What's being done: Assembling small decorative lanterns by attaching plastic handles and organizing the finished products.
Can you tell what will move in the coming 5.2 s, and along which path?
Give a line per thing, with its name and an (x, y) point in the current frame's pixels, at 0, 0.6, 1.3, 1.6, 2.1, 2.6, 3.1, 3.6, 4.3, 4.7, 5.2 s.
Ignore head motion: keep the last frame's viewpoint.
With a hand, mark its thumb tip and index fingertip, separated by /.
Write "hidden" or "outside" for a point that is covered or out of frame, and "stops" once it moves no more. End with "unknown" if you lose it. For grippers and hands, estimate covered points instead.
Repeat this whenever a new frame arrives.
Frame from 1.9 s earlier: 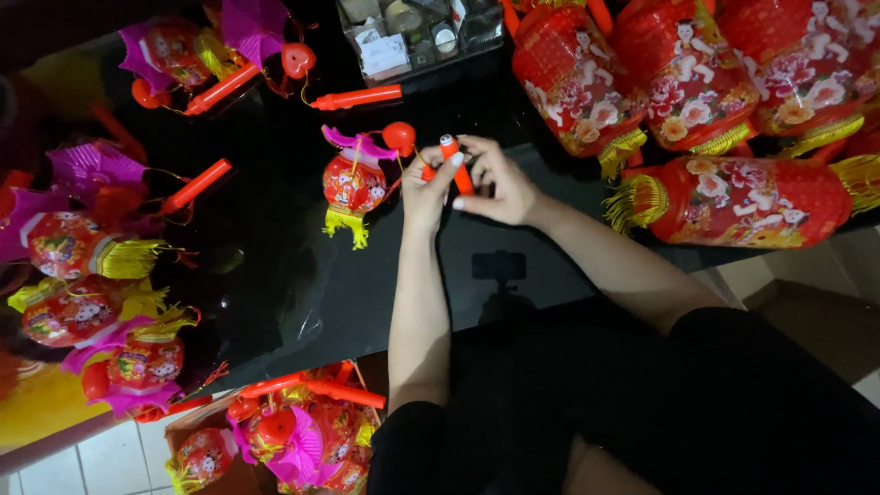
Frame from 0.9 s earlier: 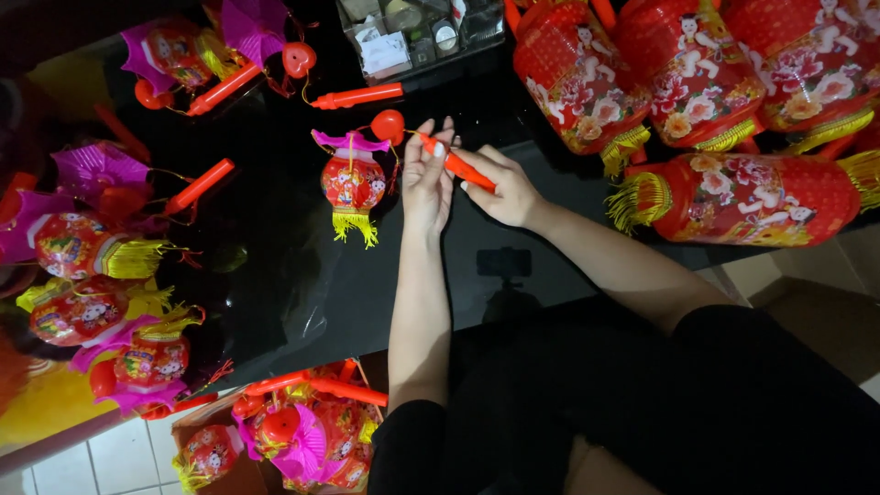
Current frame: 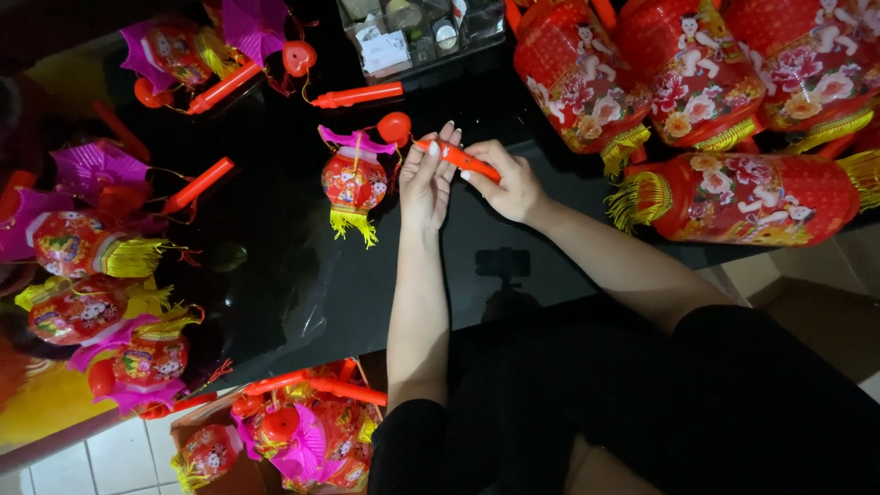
left hand: (437, 146)/(437, 136) (445, 146)/(441, 131) (455, 146)/(439, 132) (456, 148)/(440, 128) (458, 150)/(441, 128) (454, 150)/(444, 134) (455, 148)/(443, 139) (455, 151)/(445, 131) (463, 155)/(449, 131) stops
right hand: (468, 174)/(467, 152) (472, 164)/(470, 148) (467, 166)/(468, 151) (477, 158)/(468, 153) (467, 169)/(469, 150) (465, 177)/(467, 153) (470, 165)/(462, 151) (470, 170)/(465, 155) (478, 169)/(470, 156) (475, 166)/(479, 153) (477, 162)/(478, 170)

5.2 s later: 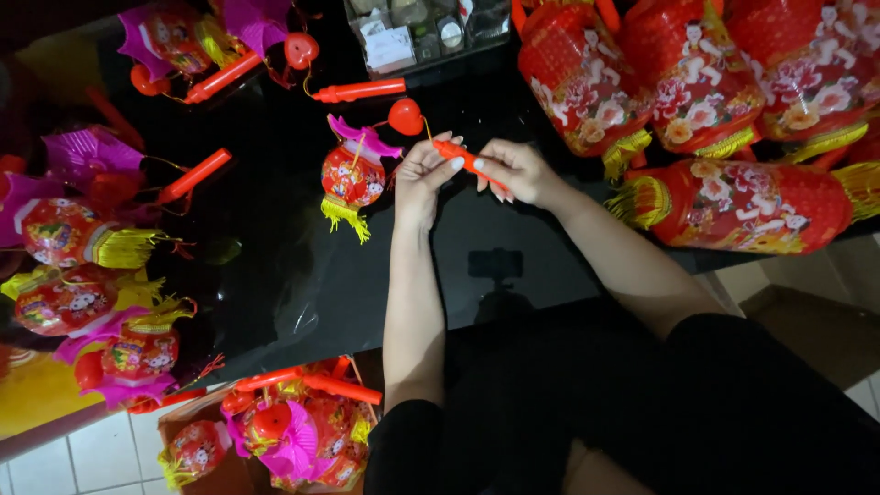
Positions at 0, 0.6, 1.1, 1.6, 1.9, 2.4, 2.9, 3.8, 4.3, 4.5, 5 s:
small red lantern with pink roof: (353, 173) (353, 174) (354, 171) (354, 172) (353, 174) (349, 167) (393, 146) (452, 196) (479, 243) (454, 231) (372, 208)
red plastic handle tube: (477, 168) (488, 177) (487, 180) (494, 180) (494, 181) (501, 165) (508, 159) (500, 180) (515, 201) (514, 194) (509, 191)
left hand: (464, 162)/(449, 136) (461, 153)/(449, 134) (460, 161)/(452, 135) (465, 159)/(461, 130) (465, 164)/(456, 133) (438, 146)/(440, 159) (430, 179)/(384, 109) (445, 211)/(428, 174) (486, 283)/(451, 234) (488, 259)/(435, 210) (449, 227)/(435, 220)
right hand: (478, 163)/(478, 171) (478, 168)/(472, 151) (477, 164)/(468, 170) (483, 155)/(474, 178) (484, 159)/(475, 182) (492, 143)/(479, 155) (497, 135)/(487, 136) (495, 152)/(479, 151) (542, 232)/(518, 230) (512, 208)/(510, 182) (498, 188)/(488, 151)

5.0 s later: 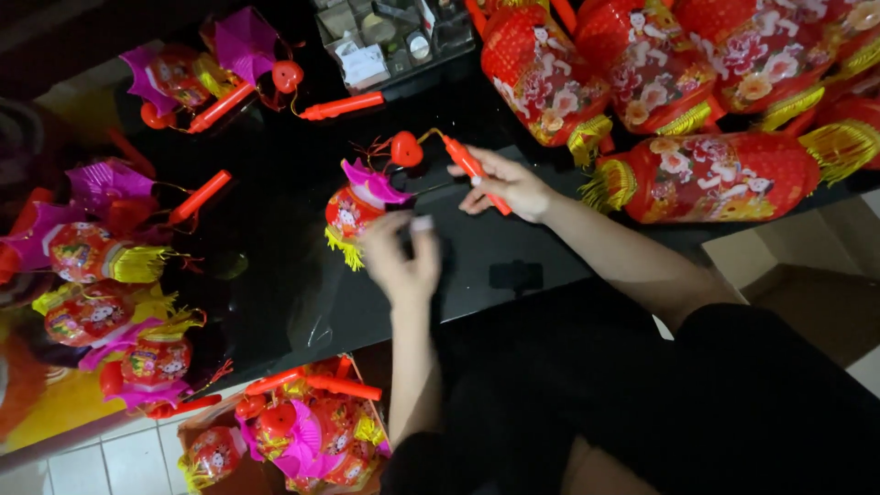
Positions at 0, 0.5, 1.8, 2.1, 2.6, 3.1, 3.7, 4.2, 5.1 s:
small red lantern with pink roof: (356, 210) (352, 207) (330, 216) stops
red plastic handle tube: (485, 186) (473, 164) (471, 156) (470, 158) (470, 161) (468, 159) (476, 171) (467, 158) (427, 214)
left hand: (424, 221)/(409, 214) (451, 156)/(451, 143) (424, 150)/(421, 153) (424, 152)/(421, 138) (424, 148)/(429, 150) (425, 151)/(431, 129) (432, 158)/(440, 147) (432, 155)/(434, 149) (400, 150)/(420, 146)
right hand: (474, 183)/(462, 150) (480, 167)/(472, 141) (486, 157)/(483, 168) (478, 164)/(476, 150) (480, 166)/(482, 154) (480, 169)/(475, 160) (475, 177)/(475, 164) (497, 148)/(504, 172) (434, 231)/(428, 236)

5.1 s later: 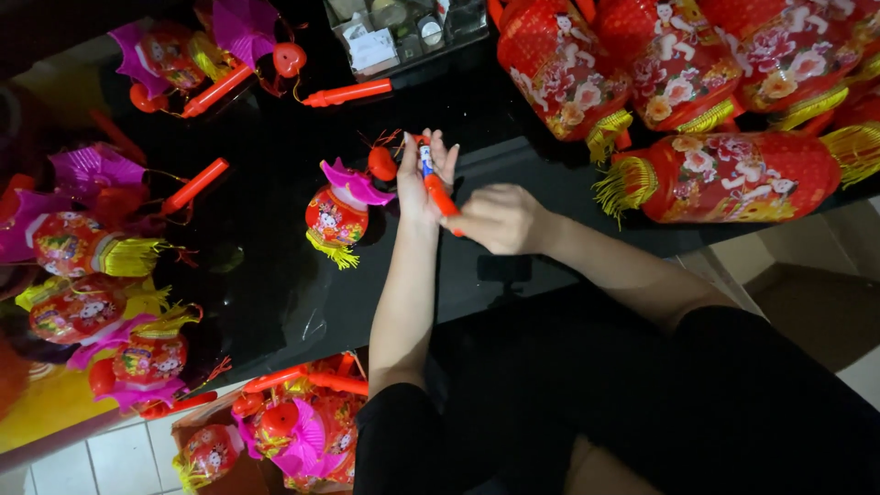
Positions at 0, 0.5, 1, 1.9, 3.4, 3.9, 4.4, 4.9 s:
red plastic handle tube: (444, 203) (490, 96) (460, 163) (479, 133) (469, 157) stops
blue and white battery: (426, 159) (440, 167) (439, 155) hidden (463, 135) stops
blue and white battery: hidden (448, 171) (447, 160) (462, 126) (481, 127) stops
left hand: (408, 137)/(428, 133) (431, 137)/(454, 140) (417, 131)/(437, 128) (431, 133)/(431, 127) (423, 140)/(422, 125) stops
right hand: (451, 222)/(444, 227) (521, 67)/(507, 60) (441, 176)/(434, 143) (462, 139)/(469, 103) (467, 163)/(472, 150) (472, 156)/(482, 153) (472, 157)/(482, 161) (471, 156)/(476, 149)

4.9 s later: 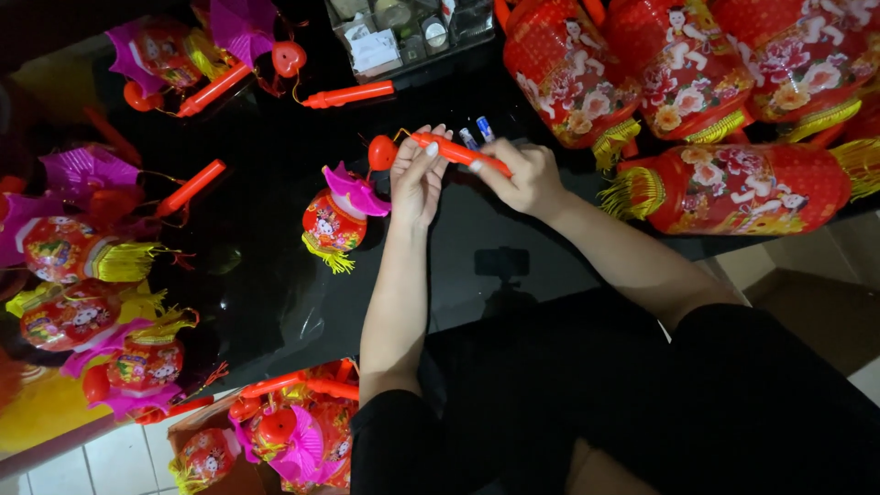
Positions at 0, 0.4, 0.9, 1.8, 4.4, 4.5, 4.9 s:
small red lantern with pink roof: (335, 219) (335, 219) (339, 217) (327, 314) outside stops
red plastic handle tube: (476, 159) (475, 160) (480, 160) (351, 253) hidden hidden hidden
small red lantern with pink roof and handle: hidden hidden hidden hidden (426, 148) (427, 155) (459, 168)
left hand: (436, 146)/(429, 129) (439, 147)/(431, 130) (452, 157)/(439, 133) (349, 324)/(311, 312) (454, 190)/(438, 148) (455, 194)/(442, 150) (496, 210)/(479, 168)
right hand: (479, 163)/(483, 156) (476, 165)/(479, 158) (481, 165)/(477, 156) (352, 253)/(339, 250) unknown

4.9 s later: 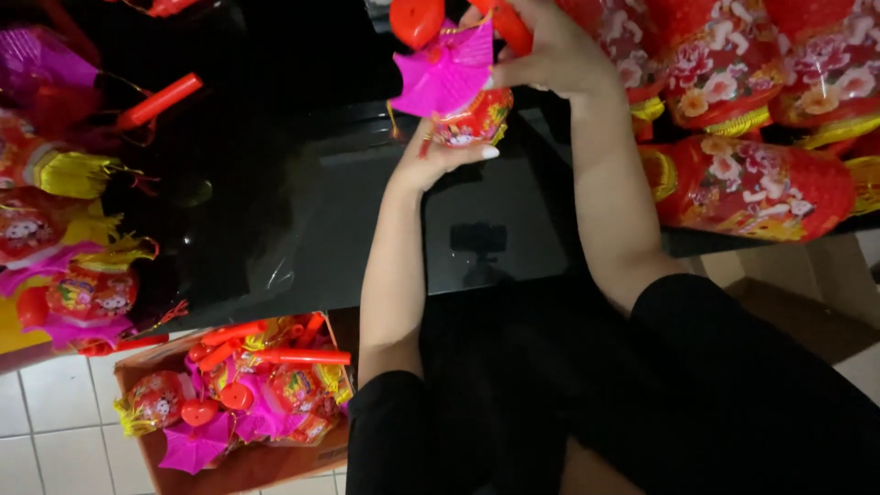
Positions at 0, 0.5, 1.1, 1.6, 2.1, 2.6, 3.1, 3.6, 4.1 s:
small red lantern with pink roof and handle: (463, 99) (475, 120) (450, 100) (476, 124) (449, 120) (467, 85) (479, 104) (472, 109) (472, 109)
left hand: (495, 154)/(484, 107) (507, 162)/(502, 116) (465, 138)/(435, 82) (469, 145)/(435, 91) (428, 144)/(429, 107) (482, 166)/(489, 129) (493, 166)/(471, 162) (459, 185)/(467, 106) (460, 156)/(460, 98)
right hand: (482, 79)/(469, 21) (494, 89)/(480, 66) (523, 18)/(544, 9) (477, 65)/(484, 61) (504, 29)/(507, 13) (520, 33)/(509, 19) (540, 14)/outside (538, 22)/(538, 34) (517, 29)/(504, 24)

